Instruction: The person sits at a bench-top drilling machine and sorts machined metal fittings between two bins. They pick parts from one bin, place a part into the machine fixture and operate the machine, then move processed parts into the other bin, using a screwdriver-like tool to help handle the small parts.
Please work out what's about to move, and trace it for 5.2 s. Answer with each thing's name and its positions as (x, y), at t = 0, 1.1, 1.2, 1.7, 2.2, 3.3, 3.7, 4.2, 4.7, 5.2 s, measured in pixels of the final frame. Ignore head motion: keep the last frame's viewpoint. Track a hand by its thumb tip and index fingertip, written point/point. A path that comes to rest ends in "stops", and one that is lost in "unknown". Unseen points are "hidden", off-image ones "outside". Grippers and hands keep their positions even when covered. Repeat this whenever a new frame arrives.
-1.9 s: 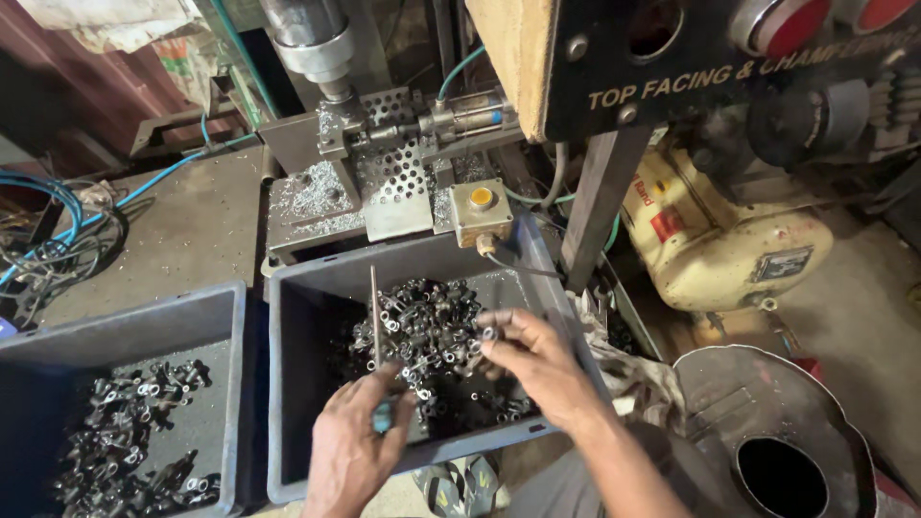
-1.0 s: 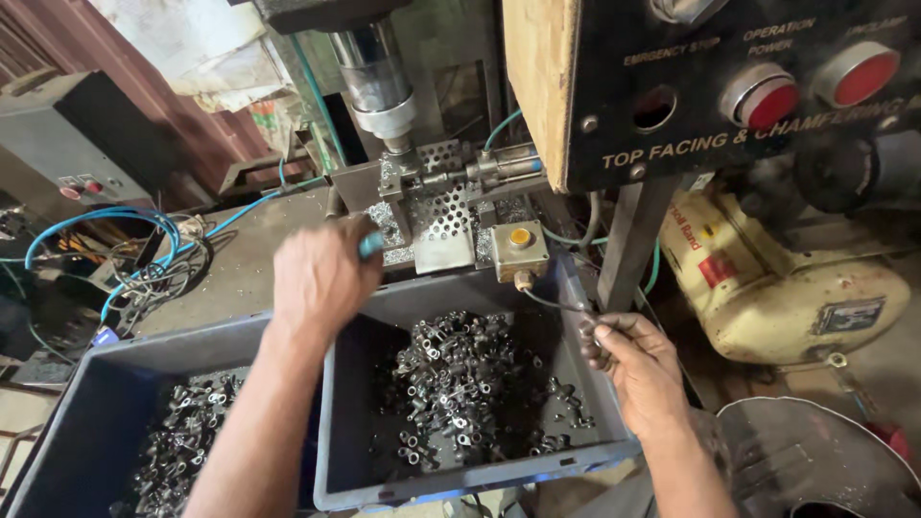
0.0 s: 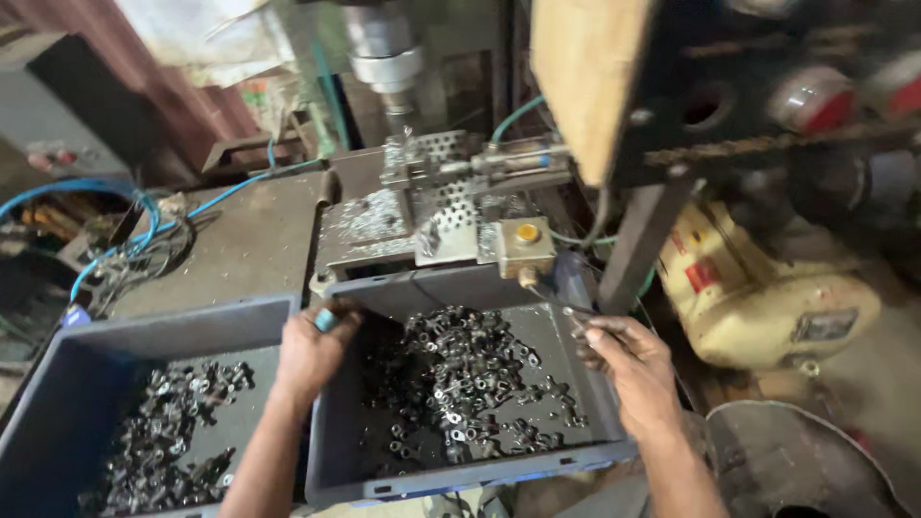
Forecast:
screwdriver with light blue handle: (334, 315) (382, 338) (382, 338) (385, 336) (387, 331) (295, 343) (203, 371) (215, 417) (237, 431) (221, 399)
small metal eye fitting: (578, 324) (465, 169) (462, 168) (430, 173) stops
left hand: (355, 317)/(356, 304) (378, 342)/(382, 324) (379, 341)/(382, 324) (383, 342)/(384, 322) (382, 341)/(385, 321) (318, 338)/(307, 319) (206, 410)/(211, 412) (241, 435)/(226, 447) (227, 458)/(226, 460) (220, 444)/(219, 440)
right hand: (594, 336)/(591, 327) (481, 168)/(486, 168) (476, 165)/(482, 165) (524, 237)/(533, 211) (521, 250)/(538, 204) (563, 355)/(570, 325) (578, 353)/(568, 325) (568, 365)/(546, 359) (483, 422)/(487, 396) (470, 420)/(472, 391)

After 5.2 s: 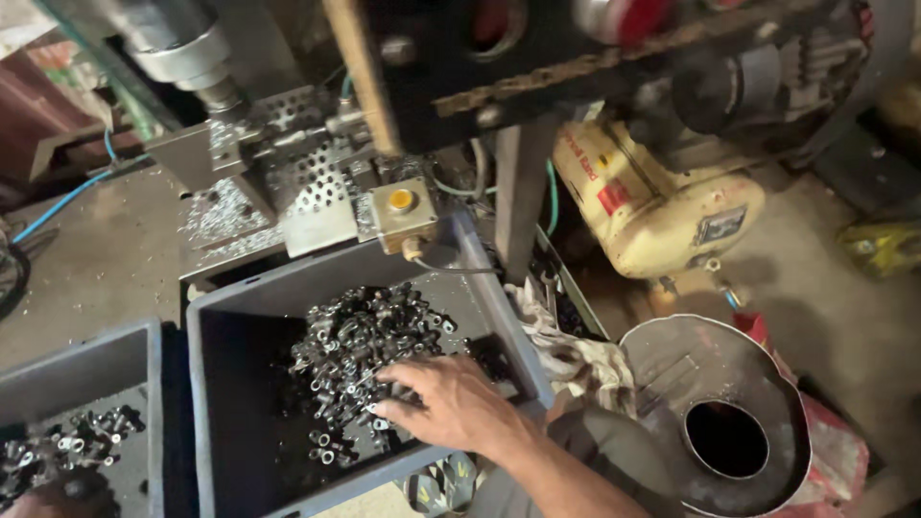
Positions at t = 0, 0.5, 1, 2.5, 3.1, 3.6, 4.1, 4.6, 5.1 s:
screwdriver with light blue handle: (110, 444) (65, 412) (234, 366) (272, 388) (206, 168) (255, 158) (230, 318) (244, 311) (245, 310)
small metal eye fitting: hidden hidden hidden hidden (425, 336) (426, 340) (425, 323) (308, 146) (306, 131)
left hand: (126, 490)/(125, 485) (163, 438)/(156, 425) (283, 395)/(278, 385) (301, 396)/(267, 353) (185, 181)/(194, 166) (239, 190)/(233, 175) (246, 329)/(235, 310) (256, 323)/(244, 305) (256, 322)/(245, 303)
right hand: (380, 410)/(381, 377) (382, 414)/(381, 367) (400, 398)/(398, 352) (424, 364)/(424, 340) (438, 350)/(437, 326) (446, 348)/(444, 330) (449, 320)/(441, 309) (339, 144)/(343, 142) (328, 128)/(336, 125)

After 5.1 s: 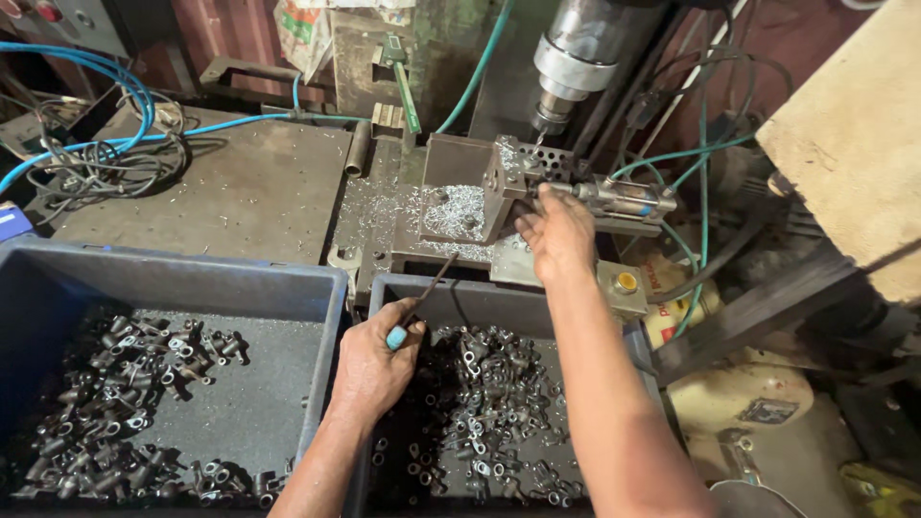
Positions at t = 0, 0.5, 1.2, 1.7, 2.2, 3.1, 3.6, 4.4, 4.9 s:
screwdriver with light blue handle: (413, 309) (412, 310) (246, 308) (144, 363) (157, 367) (455, 377) (454, 396) (433, 330) (520, 200)
small metal eye fitting: hidden hidden hidden hidden hidden (505, 415) (498, 434) (579, 374) (560, 383)
left hand: (421, 325)/(412, 301) (417, 329)/(406, 297) (265, 330)/(259, 310) (170, 396)/(146, 399) (171, 388)/(149, 391) (474, 406)/(476, 409) (469, 426)/(471, 428) (457, 327)/(451, 308) (492, 203)/(488, 203)
right hand: (542, 191)/(543, 190) (604, 288)/(624, 281) (593, 381)/(603, 359) (544, 412)/(547, 380) (574, 388)/(574, 358) (517, 443)/(518, 408) (508, 455)/(509, 421) (572, 389)/(573, 366) (570, 390)/(561, 374)

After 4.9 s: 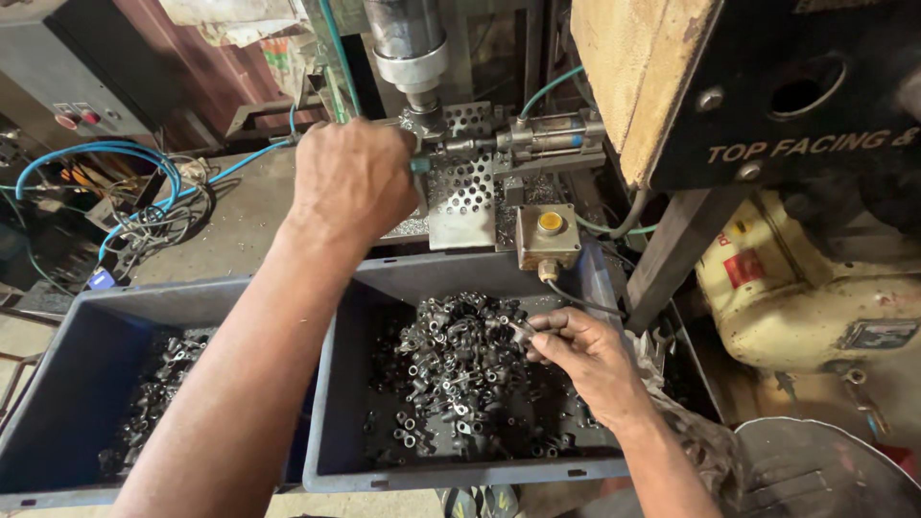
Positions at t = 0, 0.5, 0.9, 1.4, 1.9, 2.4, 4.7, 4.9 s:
screwdriver with light blue handle: (419, 163) (435, 160) (378, 185) (377, 287) (380, 284) (380, 285) (343, 300) (234, 304)
small metal eye fitting: (522, 334) (521, 332) (520, 331) (480, 260) (478, 146) (446, 145) stops
left hand: (388, 173)/(389, 173) (403, 161)/(402, 170) (396, 203)/(393, 193) (383, 296)/(371, 280) (386, 294)/(376, 279) (385, 294)/(377, 279) (353, 300)/(342, 274) (245, 330)/(241, 296)
right hand: (540, 340)/(531, 325) (541, 342)/(532, 329) (547, 342)/(539, 327) (509, 268)/(502, 255) (493, 145)/(500, 143) (517, 206)/(529, 181) unknown

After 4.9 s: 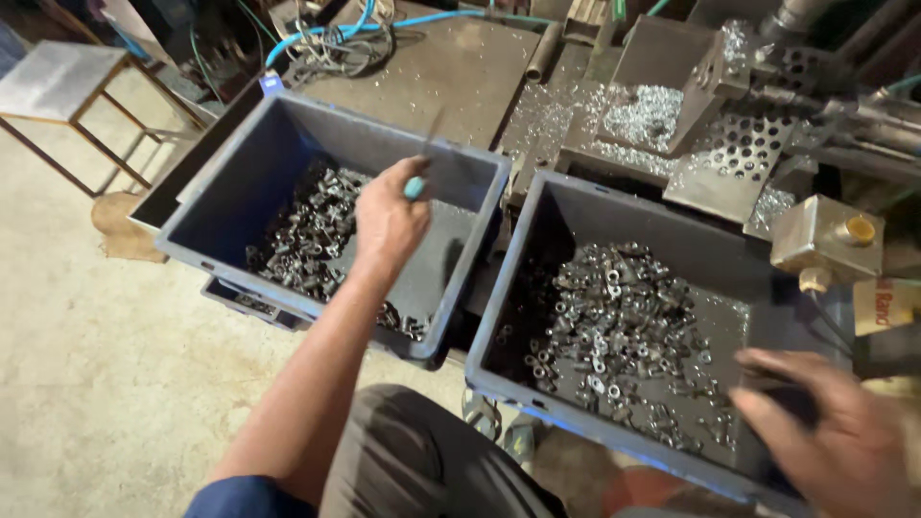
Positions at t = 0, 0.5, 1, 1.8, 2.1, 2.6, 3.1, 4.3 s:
screwdriver with light blue handle: (422, 165) (406, 189) (397, 180) (618, 299) (562, 296) (650, 115) (754, 88) (573, 240)
small metal eye fitting: hidden hidden (441, 207) (654, 351) (744, 336) (782, 331) (778, 332) (759, 112)
left hand: (422, 195)/(431, 161) (399, 222)/(396, 227) (445, 219)/(436, 203) (637, 369)/(629, 279) (562, 349)/(560, 249) (655, 126)/(657, 108) (718, 78)/(709, 80) (567, 250)/(575, 231)
right hand: (734, 384)/(747, 352) (672, 372)/(683, 346) (655, 362)/(665, 334) (644, 370)/(649, 341) (722, 343)/(724, 322) (778, 342)/(775, 331) (779, 344)/(772, 336) (770, 129)/(769, 129)

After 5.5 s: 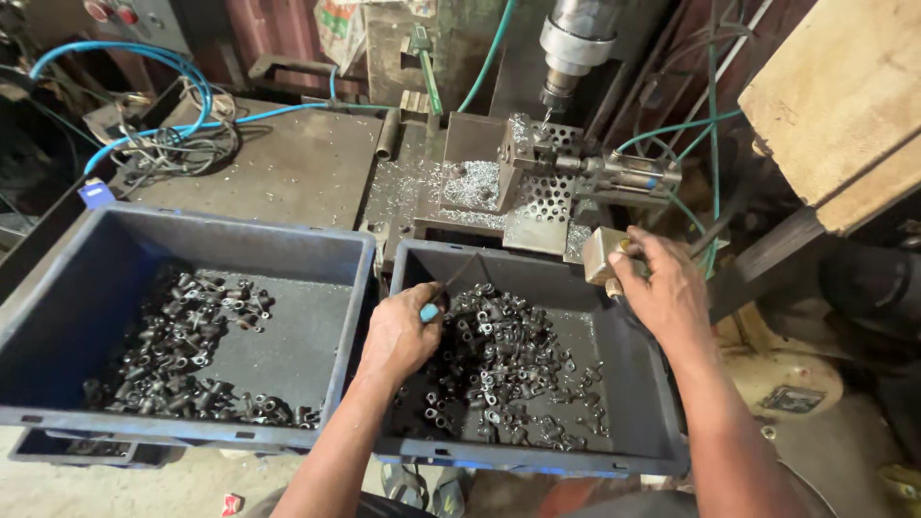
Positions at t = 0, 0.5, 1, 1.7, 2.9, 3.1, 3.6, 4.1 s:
screwdriver with light blue handle: (439, 296) (435, 307) (437, 296) (164, 297) (187, 321) (300, 349) (508, 348) (509, 345)
small metal eye fitting: hidden hidden hidden hidden hidden (351, 338) (543, 379) (546, 382)
left hand: (437, 309)/(438, 288) (434, 314)/(439, 291) (438, 309)/(437, 289) (182, 340)/(174, 334) (230, 336)/(195, 328) (351, 356)/(336, 341) (533, 390)/(527, 376) (532, 387)/(524, 373)
right hand: (610, 262)/(626, 234) (640, 349)/(648, 316) (547, 378)/(539, 336) (514, 419)/(521, 382) (515, 421)/(519, 382) (520, 419)/(523, 380) (546, 400)/(546, 381) (558, 390)/(546, 372)

